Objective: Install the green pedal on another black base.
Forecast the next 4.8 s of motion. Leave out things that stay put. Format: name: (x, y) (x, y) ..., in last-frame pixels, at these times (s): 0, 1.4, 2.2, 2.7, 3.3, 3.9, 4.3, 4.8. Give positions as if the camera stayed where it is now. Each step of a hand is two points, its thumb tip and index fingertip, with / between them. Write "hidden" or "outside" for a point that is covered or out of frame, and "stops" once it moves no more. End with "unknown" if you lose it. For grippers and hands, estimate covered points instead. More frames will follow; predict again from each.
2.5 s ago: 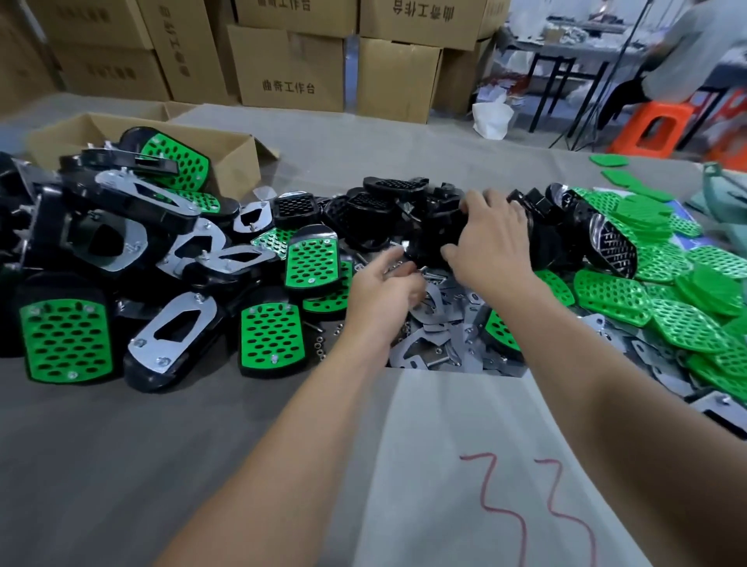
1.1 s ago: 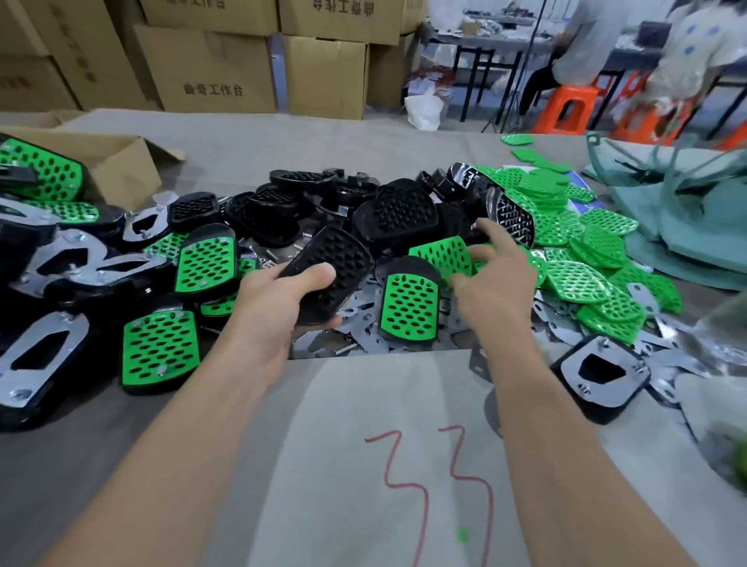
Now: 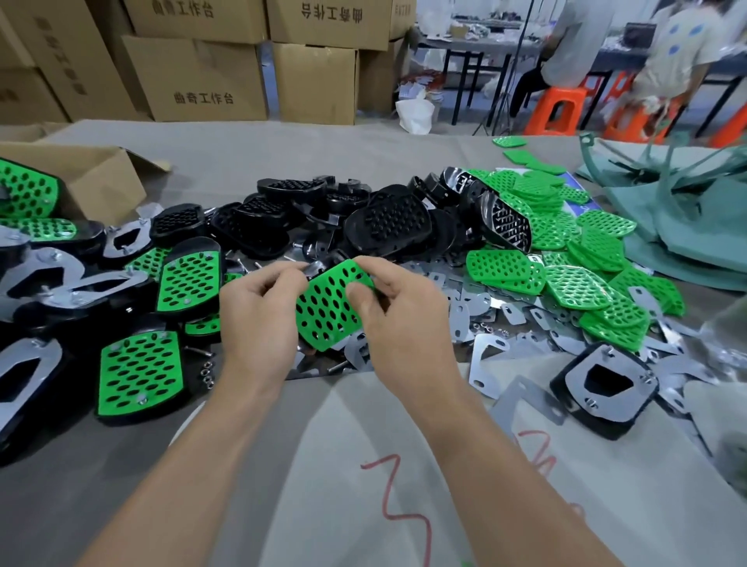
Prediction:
black plastic pedal base: (306, 333) (286, 321) (295, 280) (326, 252) (330, 283) (329, 296) (331, 279) (349, 286)
green perforated pedal plate: (333, 304) (328, 296) (328, 294) (347, 276) (424, 220) (360, 257) (375, 261) (368, 271)
left hand: (300, 280)/(321, 270) (261, 269)/(319, 264) (317, 286)/(323, 259) (329, 285)/(336, 254) (294, 275)/(323, 275) (311, 277)/(327, 269) (304, 275)/(320, 265) (324, 299)/(337, 227)
right hand: (353, 283)/(345, 258) (345, 290)/(358, 294) (346, 285)/(379, 306) (348, 275)/(384, 257) (425, 251)/(432, 231) (365, 276)/(383, 242) (383, 274)/(393, 252) (379, 271)/(383, 275)

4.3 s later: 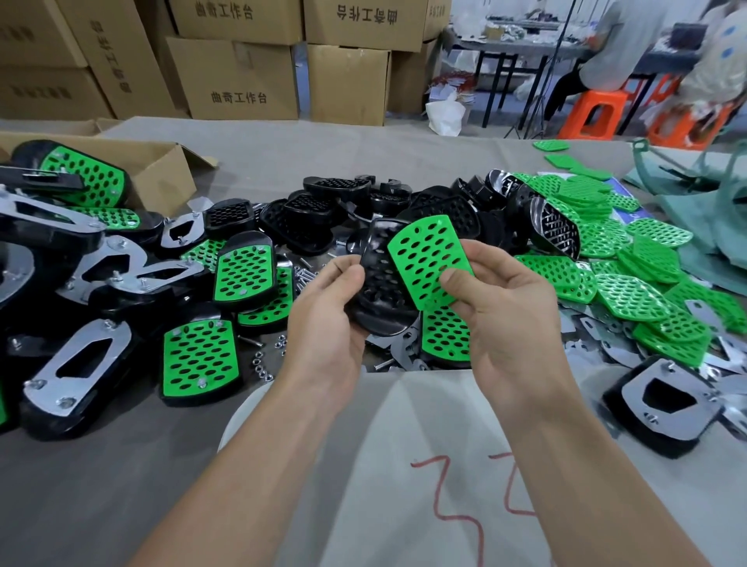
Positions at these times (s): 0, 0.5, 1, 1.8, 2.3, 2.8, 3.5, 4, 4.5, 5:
black plastic pedal base: (383, 278) (404, 285) (399, 293) (400, 279) (400, 286) (407, 298) (398, 302) (393, 314) (390, 332) (392, 342)
green perforated pedal plate: (431, 262) (422, 271) (496, 240) (486, 238) (450, 247) (460, 247) (403, 290) (393, 301) (391, 317) (388, 331)
left hand: (358, 273)/(372, 264) (378, 297)/(394, 227) (375, 286)/(382, 245) (371, 266)/(377, 233) (371, 270)/(381, 238) (385, 278)/(398, 265) (374, 274)/(386, 250) (382, 283)/(388, 261) (384, 275)/(393, 277) (387, 285)/(395, 290)
right hand: (437, 276)/(451, 254) (432, 272)/(436, 277) (497, 253)/(491, 252) (487, 250)/(467, 254) (459, 255)/(439, 252) (464, 259)/(431, 257) (408, 285)/(407, 296) (397, 285)/(403, 285) (405, 280)/(392, 281) (401, 335)/(381, 281)

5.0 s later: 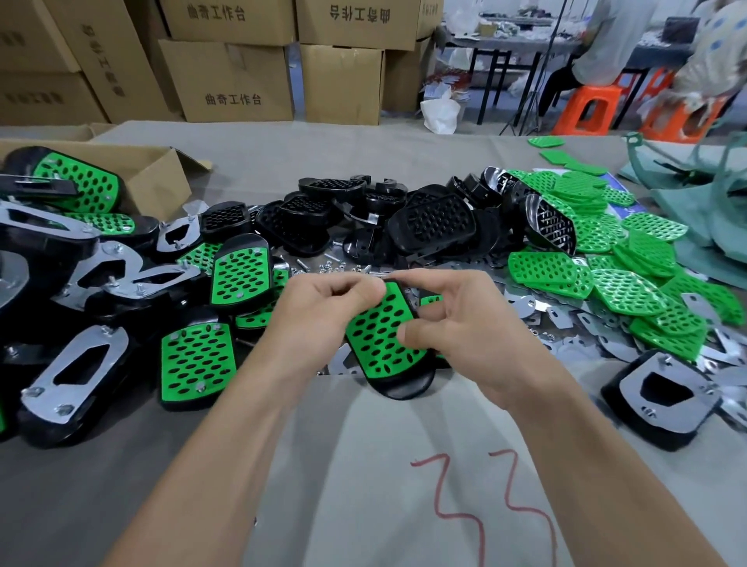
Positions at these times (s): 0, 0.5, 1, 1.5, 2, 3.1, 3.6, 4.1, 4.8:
black plastic pedal base: (390, 341) (394, 302) (401, 294) (395, 307) (411, 307) (387, 308) (416, 283) (411, 272) (327, 251)
green perforated pedal plate: (385, 331) (385, 298) (398, 300) (389, 311) (402, 315) (384, 322) (408, 290) (400, 274) (313, 253)
left hand: (383, 285)/(391, 290) (364, 264)/(377, 261) (388, 280)/(399, 268) (387, 283)/(394, 273) (385, 279)/(399, 279) (365, 266)/(378, 276) (396, 296)/(400, 278) (404, 299)/(392, 260) (294, 248)/(320, 252)
right hand: (398, 335)/(377, 281) (406, 296)/(399, 267) (407, 276)/(402, 276) (408, 286)/(390, 281) (413, 286)/(401, 259) (389, 349)/(374, 260) (415, 310)/(420, 250) (419, 283)/(420, 260) (462, 287)/(445, 276)

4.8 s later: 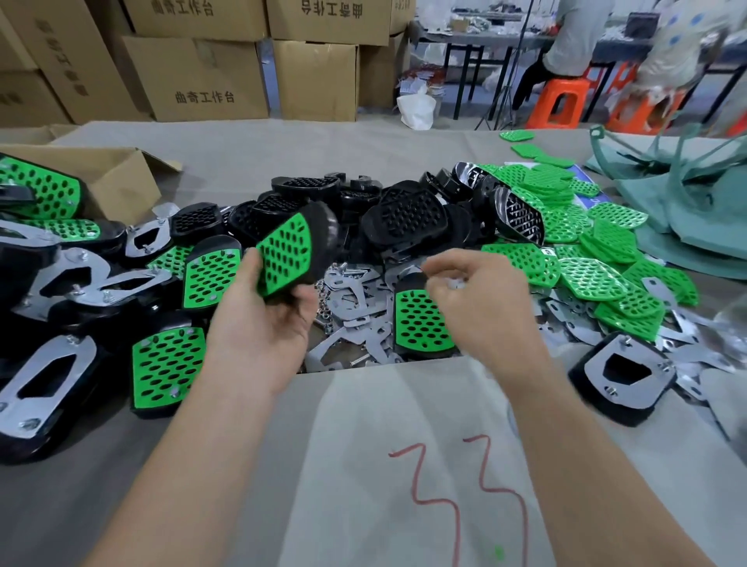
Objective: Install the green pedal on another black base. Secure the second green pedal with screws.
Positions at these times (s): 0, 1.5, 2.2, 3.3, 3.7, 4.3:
black plastic pedal base: (299, 250) (333, 315) (342, 317) (348, 314) (359, 312) (359, 343)
green perforated pedal plate: (285, 253) (330, 305) (341, 308) (355, 310) (366, 309) (360, 330)
small silver screw: hidden hidden (349, 275) (365, 275) (369, 274) hidden
left hand: (266, 248)/(292, 252) (300, 254)/(336, 260) (324, 256)/(360, 256) (355, 267)/(357, 253) (357, 276)/(370, 257) (354, 287)/(377, 271)
right hand: (434, 280)/(417, 270) (364, 279)/(341, 269) (353, 281)/(352, 281) (382, 285)/(379, 283) (389, 283)/(388, 290) (351, 282)/(345, 275)

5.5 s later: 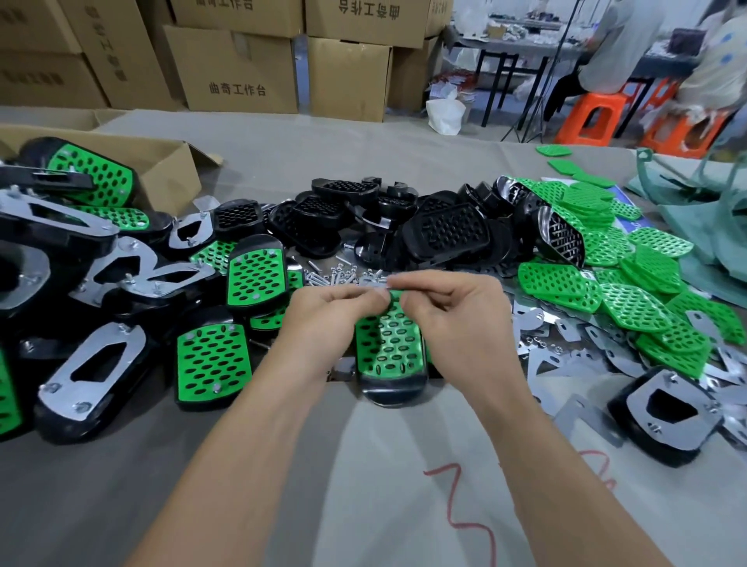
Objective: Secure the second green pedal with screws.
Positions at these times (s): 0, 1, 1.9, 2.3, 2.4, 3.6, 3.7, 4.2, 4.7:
black plastic pedal base: (391, 347) (371, 310) (402, 281) (399, 277) (399, 279) (314, 238) (305, 233) (312, 240) (322, 240)
green perforated pedal plate: (390, 336) (366, 301) (400, 270) (398, 267) (399, 270) (302, 231) (292, 225) (301, 231) (313, 231)
small silver screw: (396, 297) (360, 265) (393, 236) (392, 235) (393, 238) hidden hidden (284, 208) (292, 206)
small silver screw: hidden hidden (433, 290) (405, 312) (404, 315) hidden hidden hidden hidden
left hand: (389, 296)/(391, 294) (349, 271)/(360, 261) (391, 329)/(397, 249) (390, 328)/(395, 248) (388, 332)/(395, 248) (301, 270)/(300, 217) (293, 266)/(290, 216) (302, 274)/(287, 217) (312, 277)/(291, 210)
right hand: (406, 293)/(387, 281) (413, 303)/(409, 304) (446, 295)/(441, 287) (418, 319)/(415, 314) (417, 320)/(414, 315) (372, 288)/(360, 282) (361, 290)/(357, 292) (336, 283)/(332, 281) (353, 291)/(346, 287)

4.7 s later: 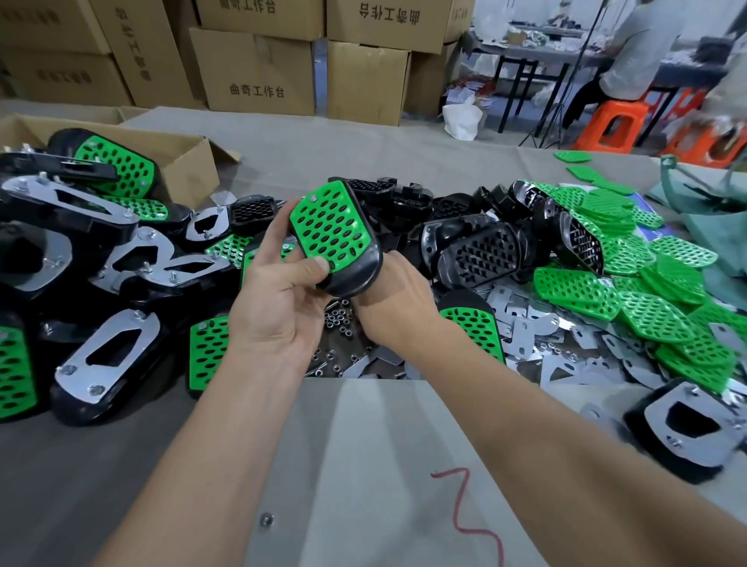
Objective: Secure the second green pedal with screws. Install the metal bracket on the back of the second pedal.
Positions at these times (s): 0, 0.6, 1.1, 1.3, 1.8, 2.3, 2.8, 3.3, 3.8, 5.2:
black plastic pedal base: (338, 236) (343, 252) (381, 280) (386, 282) (398, 286) (412, 269) (434, 436) (444, 434) (446, 427) (445, 436)
green perforated pedal plate: (330, 227) (338, 243) (380, 270) (387, 273) (399, 277) (411, 283) hidden hidden hidden hidden
small silver screw: (310, 201) (325, 211) (379, 238) (389, 240) (401, 243) (410, 274) (437, 482) (446, 483) hidden (453, 473)
small silver screw: hidden (395, 256) (408, 305) (412, 302) (425, 333) (439, 366) (454, 403) (460, 402) (462, 393) (461, 394)
left hand: (327, 273)/(309, 205) (339, 286)/(332, 228) (372, 309)/(374, 245) (374, 312)/(379, 243) (385, 320)/(394, 252) (390, 299)/(418, 244) (363, 482)/(418, 454) (479, 510)/(454, 368) (468, 442)/(437, 345) (391, 400)/(420, 362)
right hand: (366, 289)/(360, 285) (409, 257)/(403, 268) (423, 304)/(423, 321) (427, 300)/(429, 320) (418, 306)/(440, 299) (431, 306)/(435, 281) (520, 454)/(471, 427) (555, 373)/(557, 345) (532, 336)/(516, 330) (489, 382)/(497, 354)

